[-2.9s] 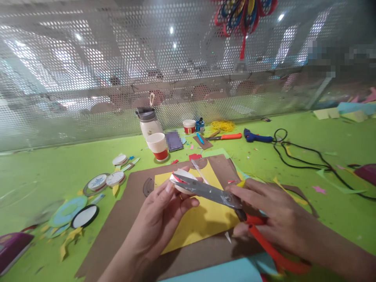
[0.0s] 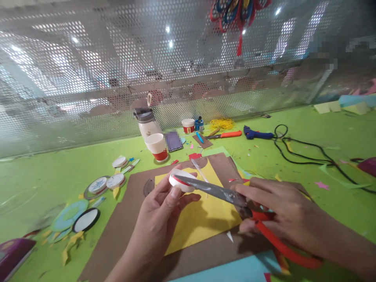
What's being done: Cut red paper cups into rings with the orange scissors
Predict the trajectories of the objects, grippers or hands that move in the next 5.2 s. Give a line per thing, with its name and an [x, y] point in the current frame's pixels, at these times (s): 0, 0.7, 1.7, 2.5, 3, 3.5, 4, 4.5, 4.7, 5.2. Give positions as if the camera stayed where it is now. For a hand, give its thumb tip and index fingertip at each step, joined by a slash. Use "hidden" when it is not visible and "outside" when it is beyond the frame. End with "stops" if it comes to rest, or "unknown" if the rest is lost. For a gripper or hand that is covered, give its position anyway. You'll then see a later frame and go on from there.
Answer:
shallow white and red paper cup base: [182, 180] [185, 181] [171, 179] [166, 173] [157, 171] [161, 171] [162, 174] [158, 174] stops
large scissors with orange and yellow handles: [239, 200] [239, 200] [244, 180] [235, 187] [233, 186] stops
left hand: [180, 183]/[187, 169] [184, 185]/[186, 167] [162, 176]/[176, 176] [160, 173]/[159, 161] [160, 176]/[152, 160] [158, 175]/[153, 158] [153, 174]/[157, 171] [156, 177]/[154, 162] [159, 176]/[155, 162] [159, 174]/[162, 165]
right hand: [240, 226]/[231, 195] [238, 228]/[234, 201] [244, 189]/[237, 175] [232, 198]/[226, 184] [229, 197]/[223, 186] [232, 192]/[226, 179] [231, 195]/[225, 182] [233, 195]/[226, 183] [233, 195]/[227, 182] [230, 195]/[225, 182]

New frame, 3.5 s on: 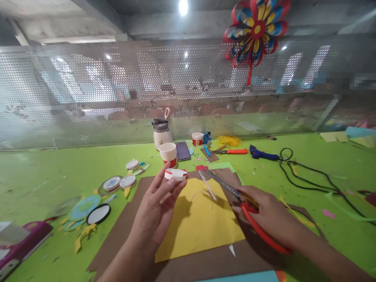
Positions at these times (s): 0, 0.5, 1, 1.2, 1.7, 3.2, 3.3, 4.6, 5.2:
shallow white and red paper cup base: [176, 175] [177, 177] [175, 176] [173, 174] [175, 174] [196, 184] [196, 184] [200, 186] [199, 186]
large scissors with orange and yellow handles: [239, 195] [239, 198] [238, 197] [239, 197] [238, 197] [241, 214] stops
left hand: [175, 177]/[170, 163] [169, 176]/[174, 174] [174, 178]/[171, 166] [177, 178]/[173, 166] [177, 175]/[178, 169] [200, 190]/[195, 174] [200, 190]/[196, 174] [203, 192]/[202, 177] [204, 192]/[201, 175]
right hand: [237, 205]/[232, 193] [236, 208]/[231, 195] [238, 208]/[232, 196] [237, 208]/[232, 196] [235, 207]/[231, 195] [241, 239]/[230, 209] [241, 240]/[230, 210] [244, 239]/[233, 214] [244, 238]/[235, 215]

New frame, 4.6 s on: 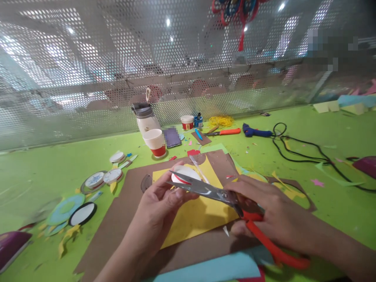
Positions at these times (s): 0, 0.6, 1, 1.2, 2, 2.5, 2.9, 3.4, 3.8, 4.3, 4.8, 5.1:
large scissors with orange and yellow handles: [231, 198] [231, 198] [231, 198] [232, 198] [232, 198] [233, 199] [232, 200] [231, 199] [231, 199] [232, 198] [233, 198] [244, 183]
right hand: [235, 222]/[224, 200] [236, 221]/[226, 200] [235, 221]/[223, 196] [235, 221]/[224, 198] [233, 226]/[223, 196] [232, 228]/[222, 196] [232, 225]/[222, 197] [233, 224]/[221, 193] [232, 222]/[222, 192] [233, 224]/[223, 192] [234, 220]/[224, 195] [234, 196]/[230, 184]

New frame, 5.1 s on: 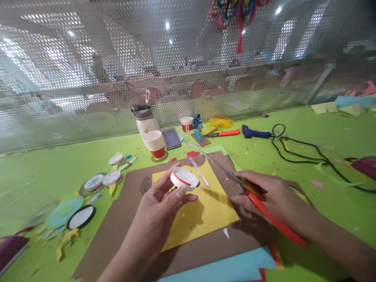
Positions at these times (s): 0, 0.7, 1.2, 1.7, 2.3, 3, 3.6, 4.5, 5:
shallow white and red paper cup base: [185, 179] [178, 177] [173, 176] [173, 173] [171, 173] [165, 175] [162, 172] [191, 201] [190, 199]
large scissors with orange and yellow handles: [244, 185] [240, 175] [239, 173] [239, 171] [238, 181] [232, 174] stops
left hand: [189, 184]/[185, 167] [173, 175]/[181, 171] [165, 172]/[180, 167] [169, 178]/[165, 159] [165, 173]/[171, 166] [171, 178]/[162, 162] [173, 178]/[157, 159] [195, 218]/[187, 180] [186, 198]/[183, 172]
right hand: [234, 197]/[230, 185] [229, 183]/[228, 182] [234, 188]/[228, 172] [233, 182]/[229, 168] [229, 189]/[225, 178] [229, 182]/[225, 170] [231, 175]/[230, 166] [188, 224]/[174, 187] [191, 225]/[172, 193]

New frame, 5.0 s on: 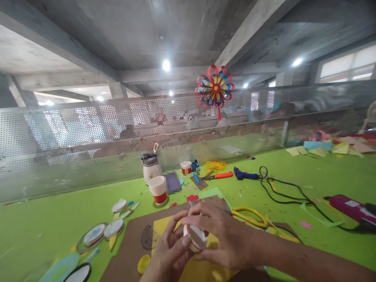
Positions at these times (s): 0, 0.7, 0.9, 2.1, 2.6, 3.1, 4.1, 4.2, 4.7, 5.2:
shallow white and red paper cup base: [195, 237] [193, 238] [196, 243] [197, 261] hidden hidden [180, 226] [181, 225] [173, 215] [174, 215]
left hand: [192, 235]/[189, 214] [186, 232]/[191, 213] [185, 236]/[193, 216] [183, 240]/[205, 257] unknown
right hand: [197, 263]/[182, 230] [195, 268]/[182, 217] [197, 270]/[183, 225] [202, 272]/[186, 246] unknown

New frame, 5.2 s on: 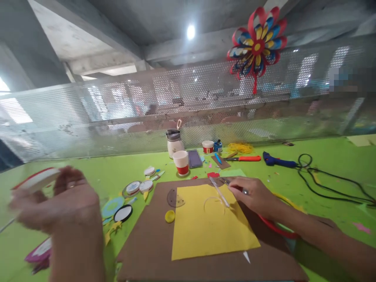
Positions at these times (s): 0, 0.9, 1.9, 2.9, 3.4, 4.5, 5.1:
shallow white and red paper cup base: [195, 182] [197, 181] [210, 190] [214, 196] [216, 197] [214, 197] [214, 200]
large scissors with orange and yellow handles: [248, 193] [253, 196] [248, 198] [244, 202] stops
right hand: [231, 188]/[230, 194] [275, 213]/[254, 195] [247, 218]/[241, 197] [242, 228]/[237, 202] [245, 229]/[239, 205] [244, 229]/[239, 206] [245, 233]/[238, 206]

